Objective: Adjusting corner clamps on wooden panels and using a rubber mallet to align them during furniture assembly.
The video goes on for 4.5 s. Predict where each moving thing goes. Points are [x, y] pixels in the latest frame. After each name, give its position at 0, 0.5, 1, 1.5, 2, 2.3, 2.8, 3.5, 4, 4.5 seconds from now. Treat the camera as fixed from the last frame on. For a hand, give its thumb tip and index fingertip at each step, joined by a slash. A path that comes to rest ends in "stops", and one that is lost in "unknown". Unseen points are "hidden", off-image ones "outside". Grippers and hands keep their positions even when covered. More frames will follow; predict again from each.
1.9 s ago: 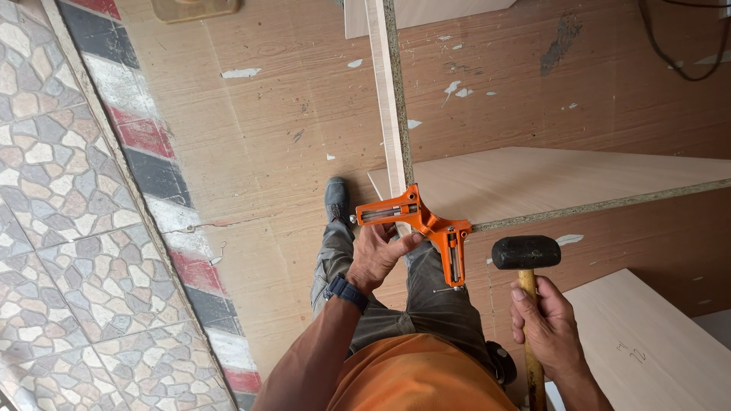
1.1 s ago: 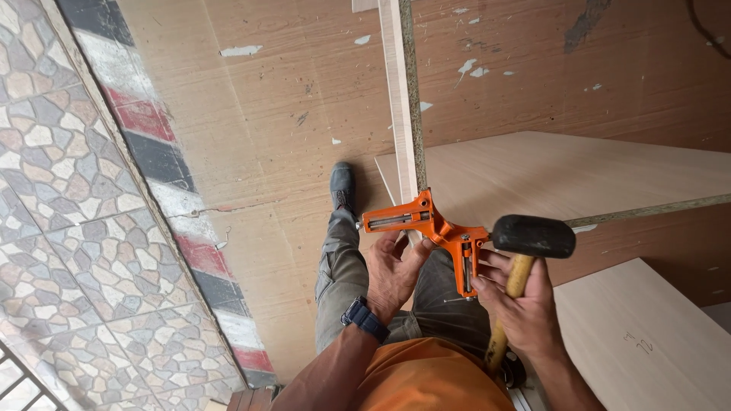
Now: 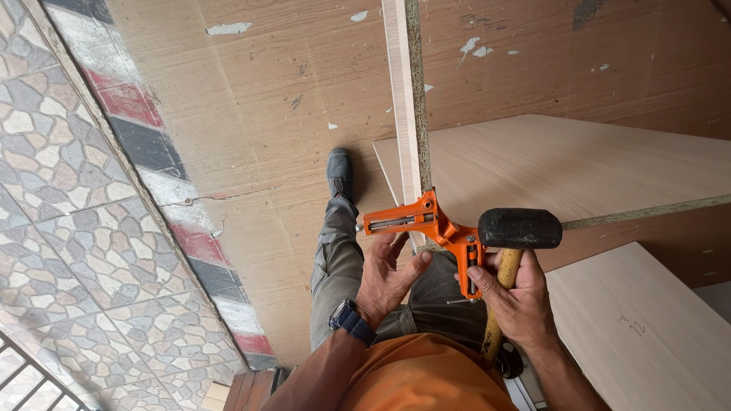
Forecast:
left hand: [427, 252]/[421, 221] [422, 271]/[407, 233] [396, 247]/[401, 249] [407, 237]/[416, 218] [402, 233]/[400, 192] [404, 233]/[417, 222] [392, 241]/[398, 197] [399, 238]/[411, 217] [419, 257]/[423, 219] [436, 243]/[431, 219]
right hand: [472, 271]/[486, 243] [475, 270]/[485, 249] [474, 270]/[486, 259] [469, 261]/[487, 257] [473, 271]/[483, 242] [473, 272]/[484, 247] [473, 272]/[483, 245] [472, 271]/[484, 248] [473, 272]/[483, 240] [475, 271]/[485, 242]

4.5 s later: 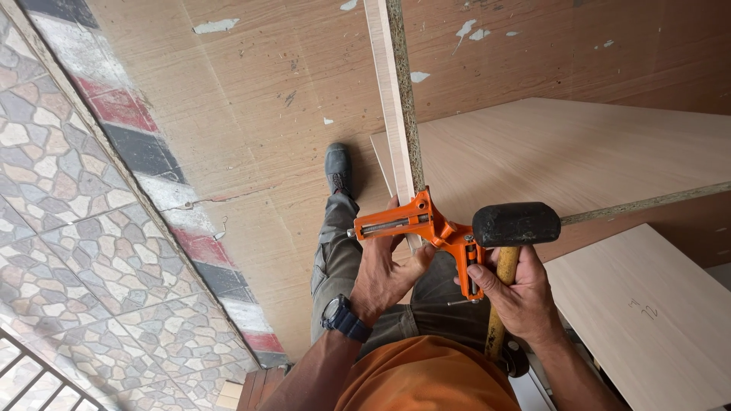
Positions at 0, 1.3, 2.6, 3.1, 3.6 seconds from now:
black rubber mallet with wooden handle: [509, 256] [399, 360] [258, 347] [223, 328] [221, 337]
orange corner clamp: [435, 227] [440, 245] [440, 245] [443, 245] [448, 261]
long narrow chipboard rail: [395, 97] outside stops
left hand: [432, 246]/[427, 219] [391, 310]/[403, 329] [290, 304]/[279, 305] [253, 291]/[242, 293] [248, 300]/[241, 302]
right hand: [475, 270]/[485, 239] [476, 350]/[465, 356] [467, 317]/[474, 291] [467, 307]/[463, 271] [492, 308]/[438, 321]

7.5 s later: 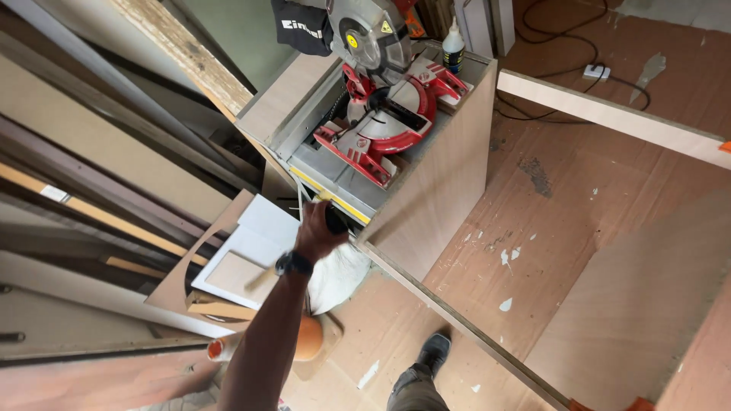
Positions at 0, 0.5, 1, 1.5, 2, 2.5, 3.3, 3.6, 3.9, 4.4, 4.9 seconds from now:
black rubber mallet with wooden handle: [308, 237] [303, 121] [367, 91] [408, 131] [408, 131] [408, 131] hidden hidden hidden hidden hidden
orange corner clamp: [605, 406] [605, 406] [605, 406] [605, 406] outside outside outside outside outside outside outside
left hand: [348, 239]/[331, 205] [330, 145]/[333, 108] [377, 141]/[400, 113] [387, 193]/[392, 196] outside/[583, 404] outside outside outside outside outside outside

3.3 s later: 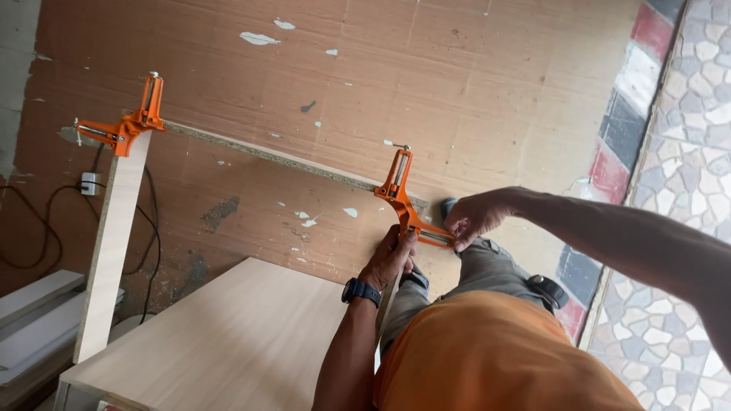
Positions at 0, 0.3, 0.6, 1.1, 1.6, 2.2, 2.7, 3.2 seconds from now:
left hand: [413, 233]/[412, 239] [414, 236]/[414, 238] [415, 236]/[414, 239] [416, 236]/[417, 240] [416, 236]/[417, 236] [417, 239]/[416, 236] [426, 247]/[416, 238] [426, 252]/[415, 240]
right hand: [456, 253]/[462, 241] [455, 256]/[475, 236] [461, 252]/[476, 252] [450, 265]/[468, 261] [451, 252]/[457, 251] [452, 256]/[445, 236] [456, 252]/[454, 221] [459, 276]/[453, 256]

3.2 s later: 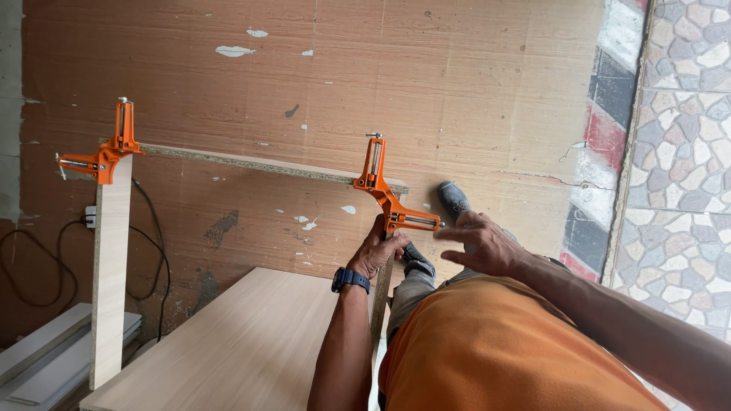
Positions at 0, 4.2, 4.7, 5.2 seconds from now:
right hand: [442, 254]/[434, 235] outside outside outside

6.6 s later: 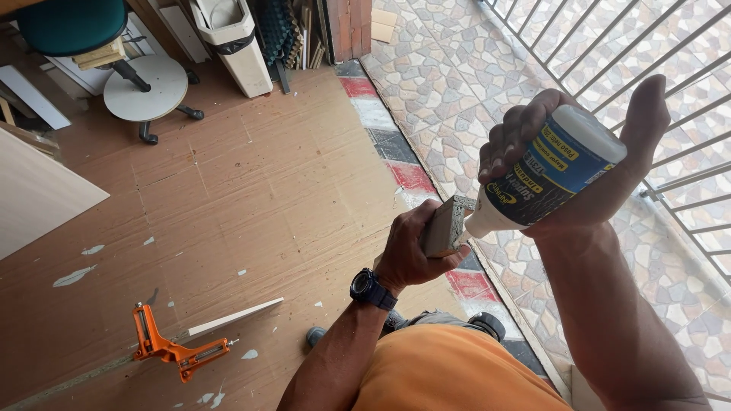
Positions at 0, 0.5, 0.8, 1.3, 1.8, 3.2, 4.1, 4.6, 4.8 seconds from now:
long narrow chipboard rail: [445, 228] [441, 229] [440, 231] [437, 235] [437, 239] [436, 243] [432, 242] [409, 240] [360, 274]
white glue bottle with blue label: [547, 170] [537, 165] [538, 164] [539, 166] [543, 166] [555, 155] [558, 157] [507, 129] [419, 148]
left hand: [467, 251]/[448, 222] [463, 251]/[444, 221] [463, 252]/[441, 225] [462, 257]/[442, 226] [463, 261]/[440, 232] [458, 267]/[443, 233] [454, 263]/[440, 231] [429, 256]/[421, 223] [383, 286]/[366, 255]
right hand: [656, 84]/[530, 138] [638, 79]/[520, 137] [633, 77]/[519, 134] [638, 76]/[521, 137] [641, 76]/[524, 136] [666, 76]/[542, 123] [669, 80]/[545, 113] [597, 79]/[505, 95] [432, 116]/[419, 124]

